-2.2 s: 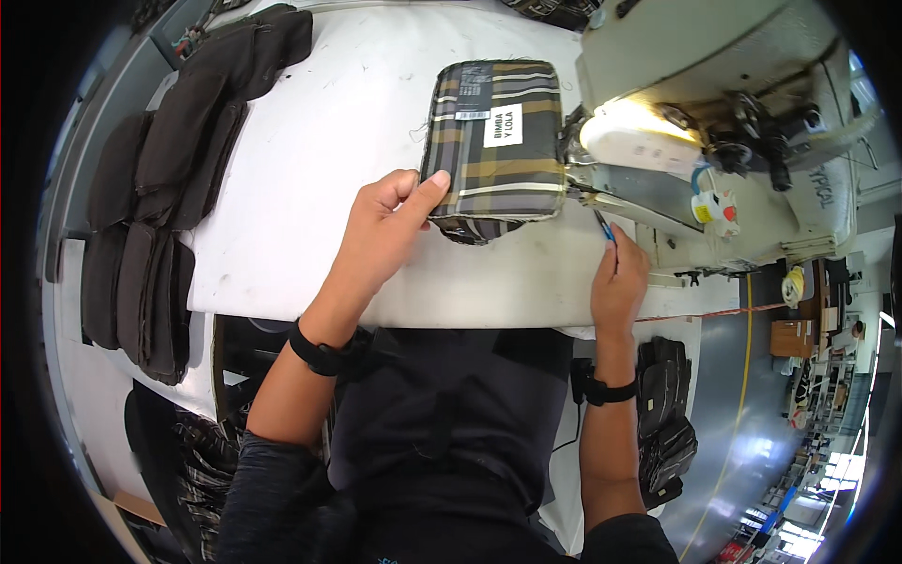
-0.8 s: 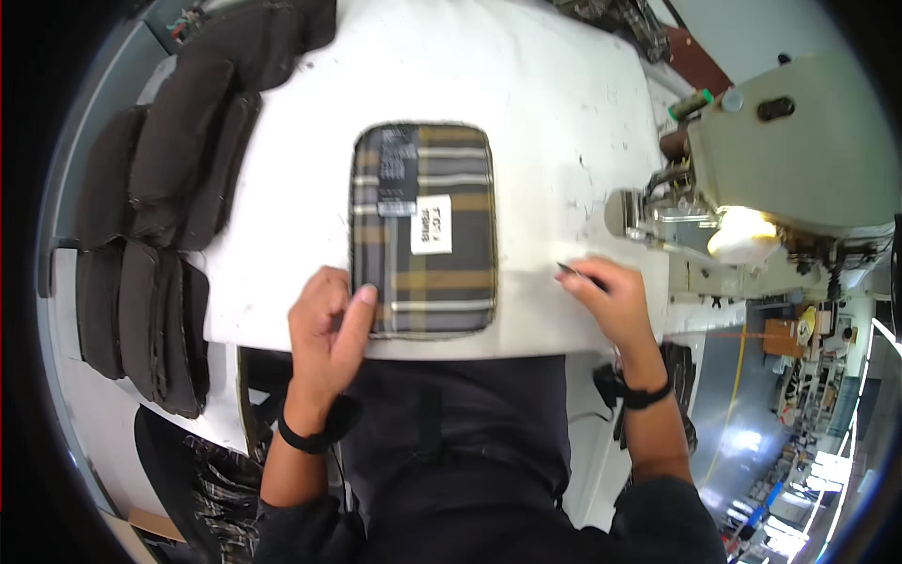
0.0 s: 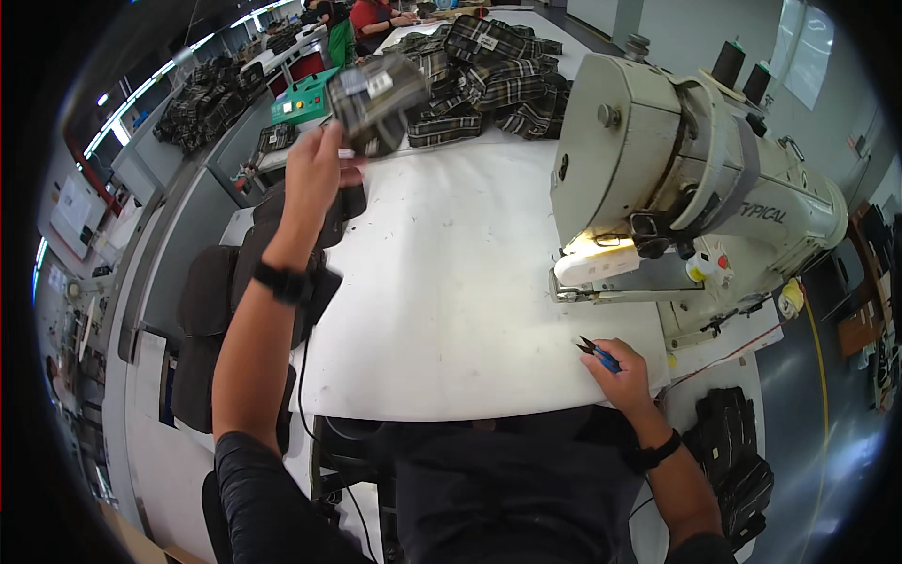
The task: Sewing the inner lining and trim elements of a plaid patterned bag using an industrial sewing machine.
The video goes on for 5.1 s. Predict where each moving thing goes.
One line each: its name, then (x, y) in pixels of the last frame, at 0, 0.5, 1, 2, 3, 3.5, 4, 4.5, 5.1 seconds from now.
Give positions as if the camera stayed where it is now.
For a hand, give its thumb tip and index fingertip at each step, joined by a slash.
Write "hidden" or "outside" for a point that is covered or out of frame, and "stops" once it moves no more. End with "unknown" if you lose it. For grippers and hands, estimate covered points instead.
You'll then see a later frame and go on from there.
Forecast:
blue thread snips: (603, 357) (605, 360) (623, 307) (607, 316) stops
plaid zipper gusset loop with dark lining: hidden hidden hidden (202, 471) (487, 393) (508, 401) (469, 408) (491, 404) (476, 421)
left hand: (339, 123)/(350, 137) (252, 342)/(223, 299) (256, 532)/(255, 536) (167, 480)/(174, 464) (493, 429)/(496, 407) (505, 417)/(499, 371) (424, 391)/(461, 374) (471, 413)/(492, 397) (371, 363)/(393, 357)
right hand: (585, 360)/(592, 348) (592, 358)/(598, 346) (624, 306)/(630, 282) (628, 314)/(634, 294) (533, 414)/(498, 418) (512, 439)/(517, 424) (513, 442)/(519, 430) (496, 451)/(504, 434) (505, 493)/(517, 485)

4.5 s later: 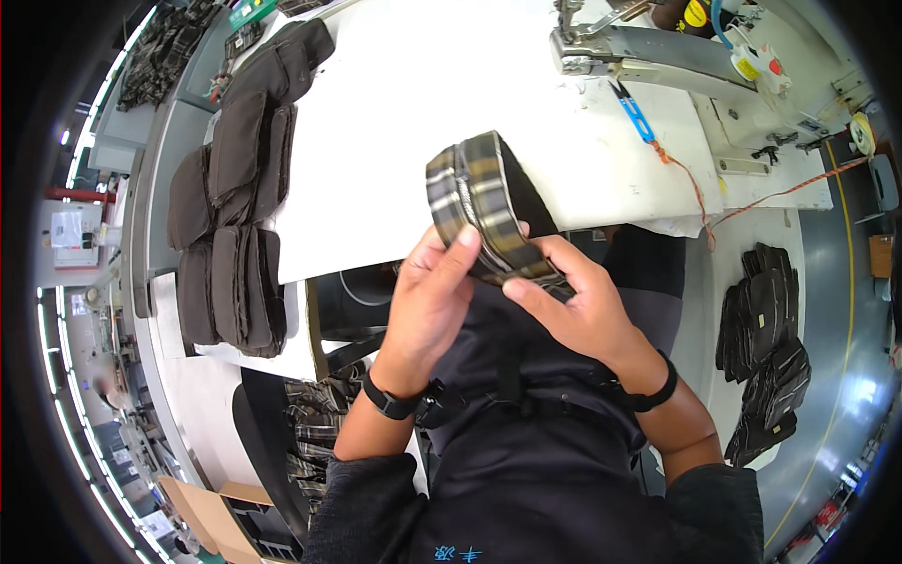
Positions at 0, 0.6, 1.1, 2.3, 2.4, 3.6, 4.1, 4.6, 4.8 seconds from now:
plaid zipper gusset loop with dark lining: (490, 209) (467, 232) (482, 160) (469, 170) stops
plaid lined fabric panel: hidden hidden hidden (763, 307) (765, 308) (774, 308) (548, 350) (468, 287) (416, 322)
left hand: (467, 228)/(497, 208) (339, 190)/(363, 175) (362, 195)/(368, 188) (328, 194)/(339, 193) (327, 194)/(339, 192) (334, 217)/(347, 215) (415, 333)/(401, 271) (430, 166)/(440, 153) (454, 119)/(477, 115)
right hand: (509, 282)/(519, 259) (525, 344)/(540, 332) (553, 241)/(540, 220) (750, 329)/(763, 317) (751, 330)/(764, 318) (794, 321)/(792, 324) (623, 370)/(600, 351) (513, 280)/(504, 270) (478, 313)/(474, 306)

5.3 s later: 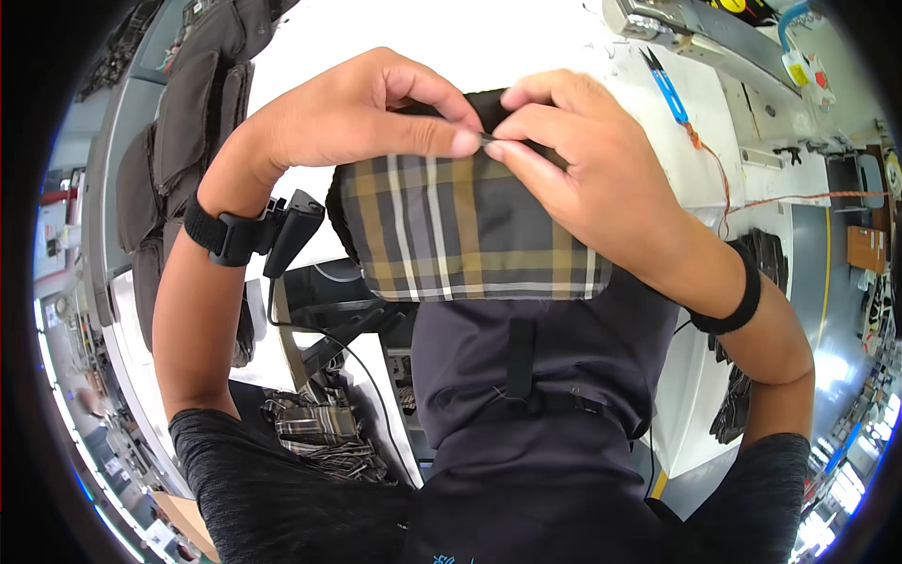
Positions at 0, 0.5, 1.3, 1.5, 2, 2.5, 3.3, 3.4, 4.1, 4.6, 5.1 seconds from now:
plaid zipper gusset loop with dark lining: (479, 107) (479, 105) (492, 124) (493, 124) (525, 146) (538, 141) (547, 141) (548, 143) (545, 138) (544, 145) (536, 167)
plaid lined fabric panel: (472, 219) (479, 203) (484, 207) (485, 206) (486, 223) (496, 219) (501, 217) (502, 219) (503, 216) (508, 221) (517, 231)
left hand: (459, 140)/(466, 140) (449, 141)/(434, 125) (454, 144)/(440, 132) (467, 143)/(472, 116) (462, 155)/(469, 143) (446, 149)/(458, 133) (440, 149)/(451, 132) (442, 151)/(453, 134) (438, 142)/(443, 123) (438, 149)/(446, 131) (438, 170)/(463, 144)
right hand: (505, 138)/(516, 122) (511, 138)/(520, 134) (529, 150)/(544, 145) (533, 152)/(546, 146) (566, 186)/(571, 172) (588, 180)/(588, 179) (594, 172)/(607, 171) (592, 174)/(609, 173) (590, 175)/(611, 175) (595, 186)/(610, 179) (594, 208)/(607, 192)

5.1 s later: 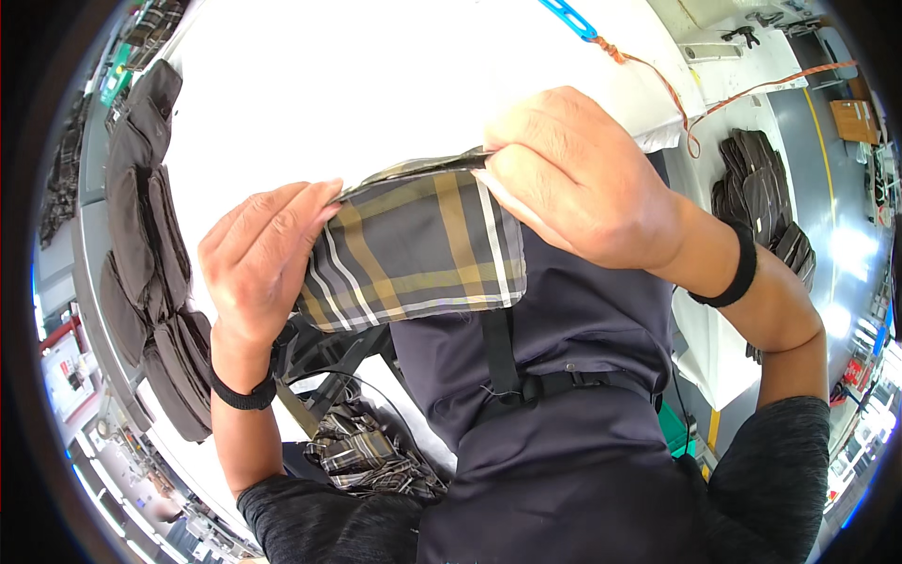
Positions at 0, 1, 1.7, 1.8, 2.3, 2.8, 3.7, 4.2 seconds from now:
plaid zipper gusset loop with dark lining: (419, 165) (420, 167) (357, 176) (358, 164) (246, 102) (558, 116) (336, 125) (325, 102)
plaid lined fabric panel: (414, 247) (417, 250) (396, 255) (396, 251) (386, 192) (394, 66) (482, 164) (476, 168)
left hand: (325, 211)/(327, 180) (328, 213)/(330, 188) (334, 197)/(336, 174) (334, 187)/(336, 165) (318, 84)/(313, 78) outside outside (320, 9)/outside
right hand: (500, 184)/(500, 164) (501, 183)/(505, 169) (388, 192)/(385, 159) (383, 170)/(401, 151) (402, 95)/(426, 125) outside/(430, 8) (507, 76)/(495, 107) (501, 97)/(498, 128)

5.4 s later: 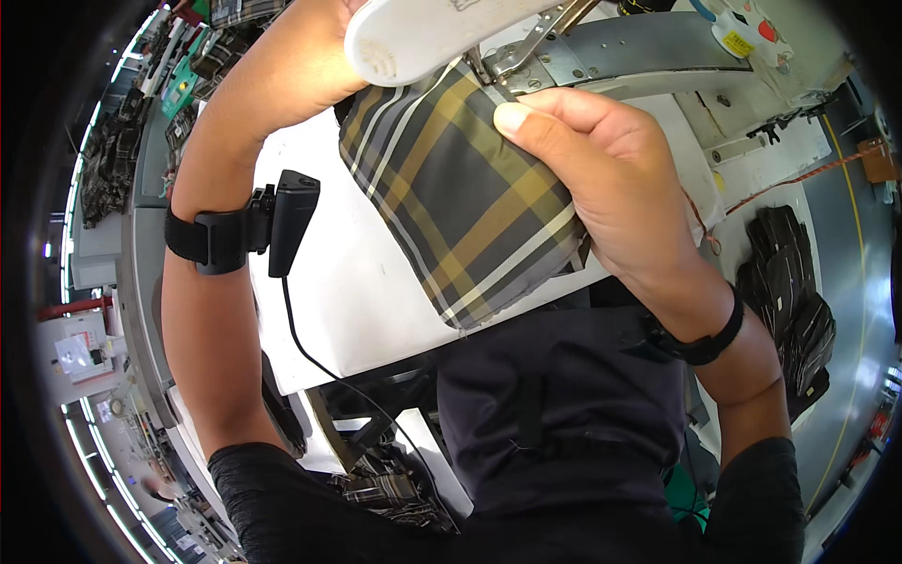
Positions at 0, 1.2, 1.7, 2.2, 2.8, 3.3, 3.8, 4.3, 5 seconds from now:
plaid zipper gusset loop with dark lining: (575, 257) (494, 244) (541, 226) (528, 191) (540, 198) (521, 234) (535, 239) (542, 221) (505, 165)
plaid lined fabric panel: (458, 190) (436, 196) (482, 192) (485, 119) (487, 136) (473, 134) (462, 132) (443, 130) (446, 85)
left hand: (459, 23)/outside outside (516, 258)/(544, 201) (498, 184)/(507, 153) (502, 197)/(512, 166) (487, 208)/(492, 176) (510, 211)/(522, 189) (502, 205)/(523, 168) (473, 130)/(490, 104)
right hand: (513, 121)/(486, 128) (447, 126)/(451, 140) (547, 161)/(516, 167) (530, 198)/(515, 139) (554, 208)/(550, 165) (543, 245)/(527, 188) (541, 254)/(509, 197) (546, 230)/(512, 165) (521, 165)/(499, 110)

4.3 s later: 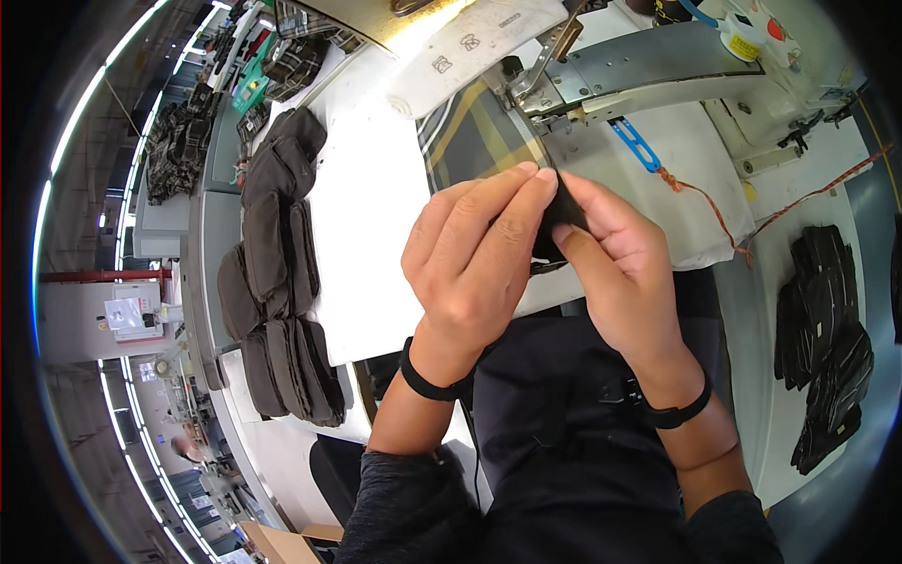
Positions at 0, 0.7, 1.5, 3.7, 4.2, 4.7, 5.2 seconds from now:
plaid zipper gusset loop with dark lining: (560, 219) (529, 171) (514, 179) (545, 230) (535, 231) stops
plaid lined fabric panel: (476, 141) (479, 105) (457, 107) (489, 140) (484, 148) stops
left hand: (527, 204)/(538, 172) (502, 142)/(512, 120) (416, 112)/(443, 96) (508, 189)/(507, 158) (506, 188)/(506, 155) (497, 188)/(494, 156) (491, 186)/(493, 156)
right hand: (564, 227)/(535, 171) (543, 170)/(525, 125) (513, 199)/(517, 195) (544, 218)/(544, 171) (538, 222)/(539, 174) stops

